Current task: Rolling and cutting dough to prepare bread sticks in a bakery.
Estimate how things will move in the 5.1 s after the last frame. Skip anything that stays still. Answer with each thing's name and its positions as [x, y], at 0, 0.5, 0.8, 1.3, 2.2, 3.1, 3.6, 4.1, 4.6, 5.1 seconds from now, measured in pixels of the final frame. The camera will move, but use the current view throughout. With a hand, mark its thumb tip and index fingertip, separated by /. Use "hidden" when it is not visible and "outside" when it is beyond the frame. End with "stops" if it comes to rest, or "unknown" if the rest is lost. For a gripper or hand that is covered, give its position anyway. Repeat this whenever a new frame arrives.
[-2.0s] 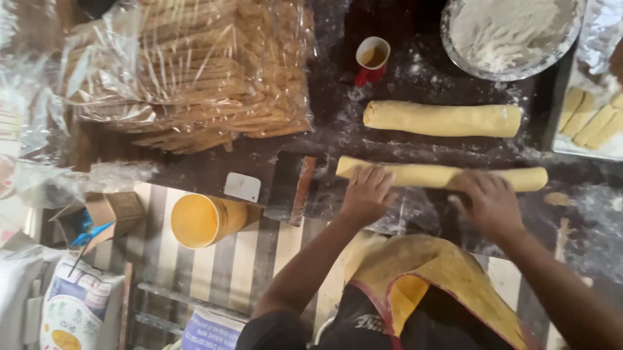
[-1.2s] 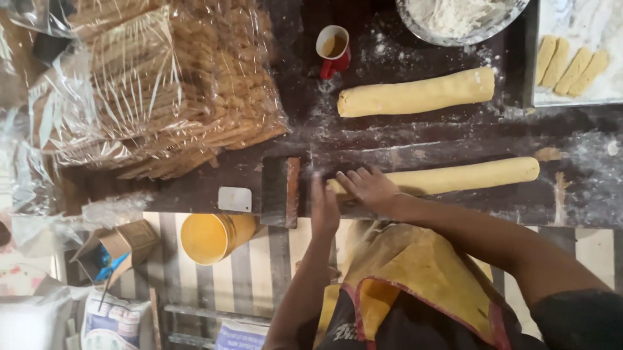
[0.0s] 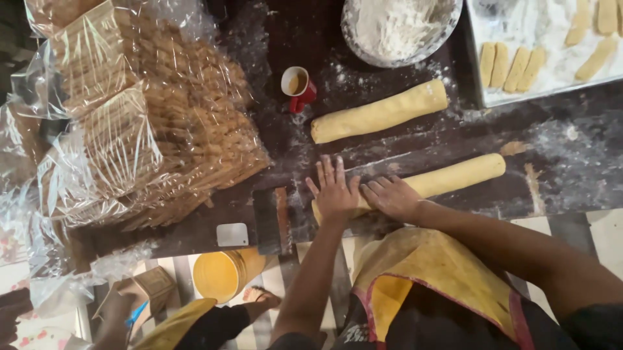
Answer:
long yellow dough log: [410, 188] [404, 192] [414, 196] [416, 197] [402, 202] [392, 204] [402, 202] [401, 194] [385, 192] [390, 190]
left hand: [357, 177]/[337, 158] [368, 172]/[347, 150] [389, 167]/[367, 148] [414, 163]/[387, 144] [453, 153]/[430, 134] [487, 162]/[462, 140] [437, 209]/[413, 173] [421, 212]/[399, 172] [379, 215]/[363, 178] [358, 220]/[337, 188]
right hand: [374, 201]/[365, 186] [396, 216]/[383, 189] [422, 213]/[408, 184] [450, 207]/[436, 178] [476, 194]/[486, 161] [489, 168]/[469, 162] [443, 186]/[445, 154] [412, 186]/[416, 152] [371, 199]/[375, 165] [345, 213]/[348, 177]

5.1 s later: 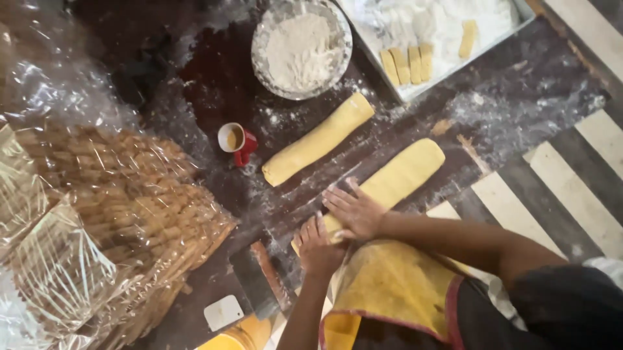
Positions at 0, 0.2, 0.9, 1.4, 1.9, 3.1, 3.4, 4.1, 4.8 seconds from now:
long yellow dough log: [369, 197] [375, 198] [390, 193] [390, 190] [386, 191] [378, 204] [381, 195] [378, 198] [361, 218]
left hand: [350, 238]/[318, 214] [344, 246]/[313, 224] [316, 223]/[289, 213] [344, 202]/[319, 187] [359, 188]/[334, 172] [417, 147]/[386, 136] [430, 133]/[400, 121] [452, 176]/[417, 143] [420, 199]/[386, 169]
right hand: [336, 238]/[324, 200] [337, 248]/[319, 213] [348, 258]/[323, 223] [369, 239]/[349, 201] [385, 218]/[367, 181] [445, 165]/[436, 131] [448, 156]/[438, 129] [438, 149]/[427, 138] [397, 174]/[390, 145]

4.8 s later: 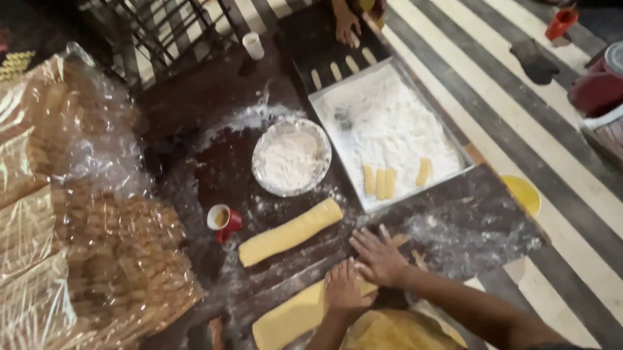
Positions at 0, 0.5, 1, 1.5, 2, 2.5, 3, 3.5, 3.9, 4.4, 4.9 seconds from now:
long yellow dough log: [319, 304] [336, 285] [343, 278] [338, 291] [344, 276] [341, 281] [335, 281] [341, 283] [339, 286] [336, 288] [351, 284]
left hand: [377, 295]/[350, 259] [355, 307]/[331, 270] [332, 313]/[306, 277] [296, 348]/[265, 317] [262, 306]/[242, 294] [307, 289]/[292, 269] [339, 263]/[323, 244] [368, 249]/[348, 232] [393, 244]/[376, 223] [402, 269]/[381, 236] [353, 309]/[323, 274]
right hand: [356, 266]/[353, 238] [348, 276]/[345, 245] [321, 293]/[318, 260] [300, 342]/[286, 301] [300, 332]/[285, 294] [329, 318]/[313, 278] [356, 295]/[343, 254] [387, 275]/[380, 236] [408, 245]/[398, 230] [392, 261]/[387, 233] [364, 309]/[345, 266]

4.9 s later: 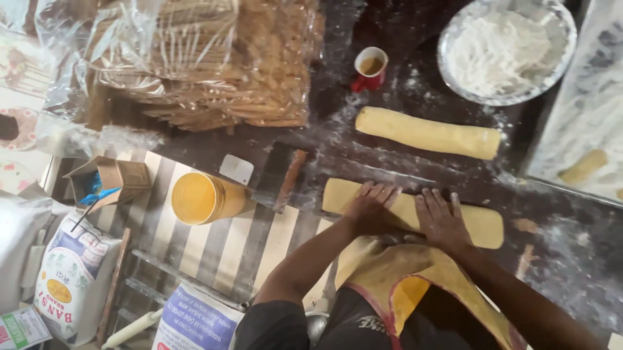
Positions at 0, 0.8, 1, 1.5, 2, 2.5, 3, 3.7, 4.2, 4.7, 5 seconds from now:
long yellow dough log: [414, 212] [417, 222] [419, 220] [416, 217] [411, 215] [394, 219] [389, 209] [377, 197] [392, 215] [399, 216] [399, 216]
metal dough scraper with wooden handle: [280, 177] [280, 177] [280, 177] [280, 177] [280, 177] [280, 177] [280, 177] [280, 177] [280, 177] [266, 181] [327, 188]
left hand: [401, 231]/[397, 185] [346, 202]/[331, 177] [341, 201]/[329, 174] [359, 196]/[350, 172] [370, 198]/[362, 176] [393, 202]/[386, 181] [436, 206]/[428, 180] [458, 210]/[457, 181] [297, 195]/[281, 176] [273, 208]/[267, 192] [317, 215]/[314, 203]
right hand: [407, 237]/[421, 195] [331, 211]/[330, 181] [332, 219]/[334, 186] [366, 211]/[368, 193] [379, 211]/[378, 195] [394, 241]/[401, 205] [432, 242]/[447, 200] [458, 217]/[472, 193] [443, 229]/[461, 207] [379, 195]/[377, 187] [379, 179]/[368, 174]

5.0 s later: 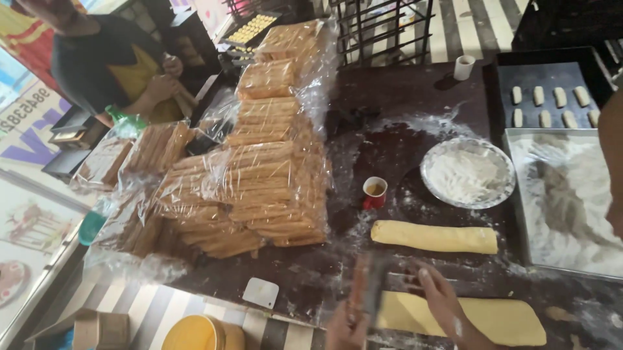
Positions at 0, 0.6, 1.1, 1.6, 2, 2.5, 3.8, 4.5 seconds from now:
long yellow dough log: [458, 317] [458, 317] [458, 317] [458, 317] [458, 317] [458, 317] [440, 306] [442, 300]
metal dough scraper with wooden handle: [370, 287] outside outside [487, 325] [546, 317] [529, 299] [451, 333] [519, 312]
small rounded dough end piece: hidden hidden hidden hidden [493, 326] hidden [558, 320] [558, 320]
left hand: [363, 318]/[358, 305] outside outside/[458, 347] [471, 332]/[455, 323] [535, 346]/[509, 306] [520, 321]/[505, 302] outside/[425, 336] [512, 338]/[486, 316]
right hand: [421, 274]/[407, 271] [554, 342]/[541, 346] outside outside/[549, 342] [517, 325]/[509, 309] [525, 325]/[517, 315] [480, 347]/[480, 306] [512, 322]/[506, 306]

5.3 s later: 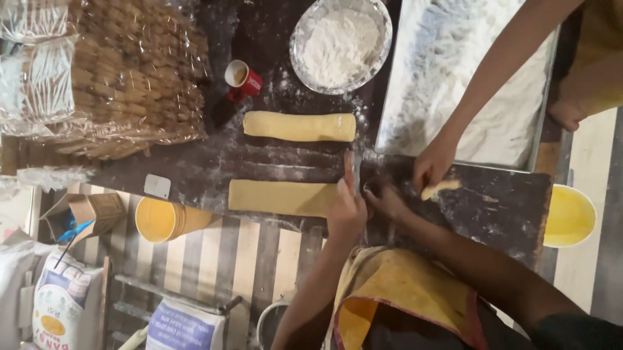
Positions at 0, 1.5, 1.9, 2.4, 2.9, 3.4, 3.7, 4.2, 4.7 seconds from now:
metal dough scraper with wooden handle: [352, 178] [336, 218] [335, 217] [300, 207] [316, 213] [341, 203] [345, 182] [334, 203] [342, 197]
small dough strip: hidden [375, 179] [415, 114] stops
left hand: [359, 196]/[343, 179] [338, 231]/[316, 218] [336, 232]/[318, 215] [297, 213]/[292, 208] [318, 220]/[298, 194] [344, 222]/[330, 207] [353, 200]/[338, 182] [338, 219]/[324, 202] [346, 213]/[335, 197]
right hand: [366, 192]/[367, 179] [373, 179]/[370, 167] [368, 158]/[366, 151] [350, 224]/[351, 232] [374, 202]/[374, 191] [354, 193]/[354, 184] [355, 202]/[356, 187] [360, 194]/[362, 190] [355, 195]/[355, 187]

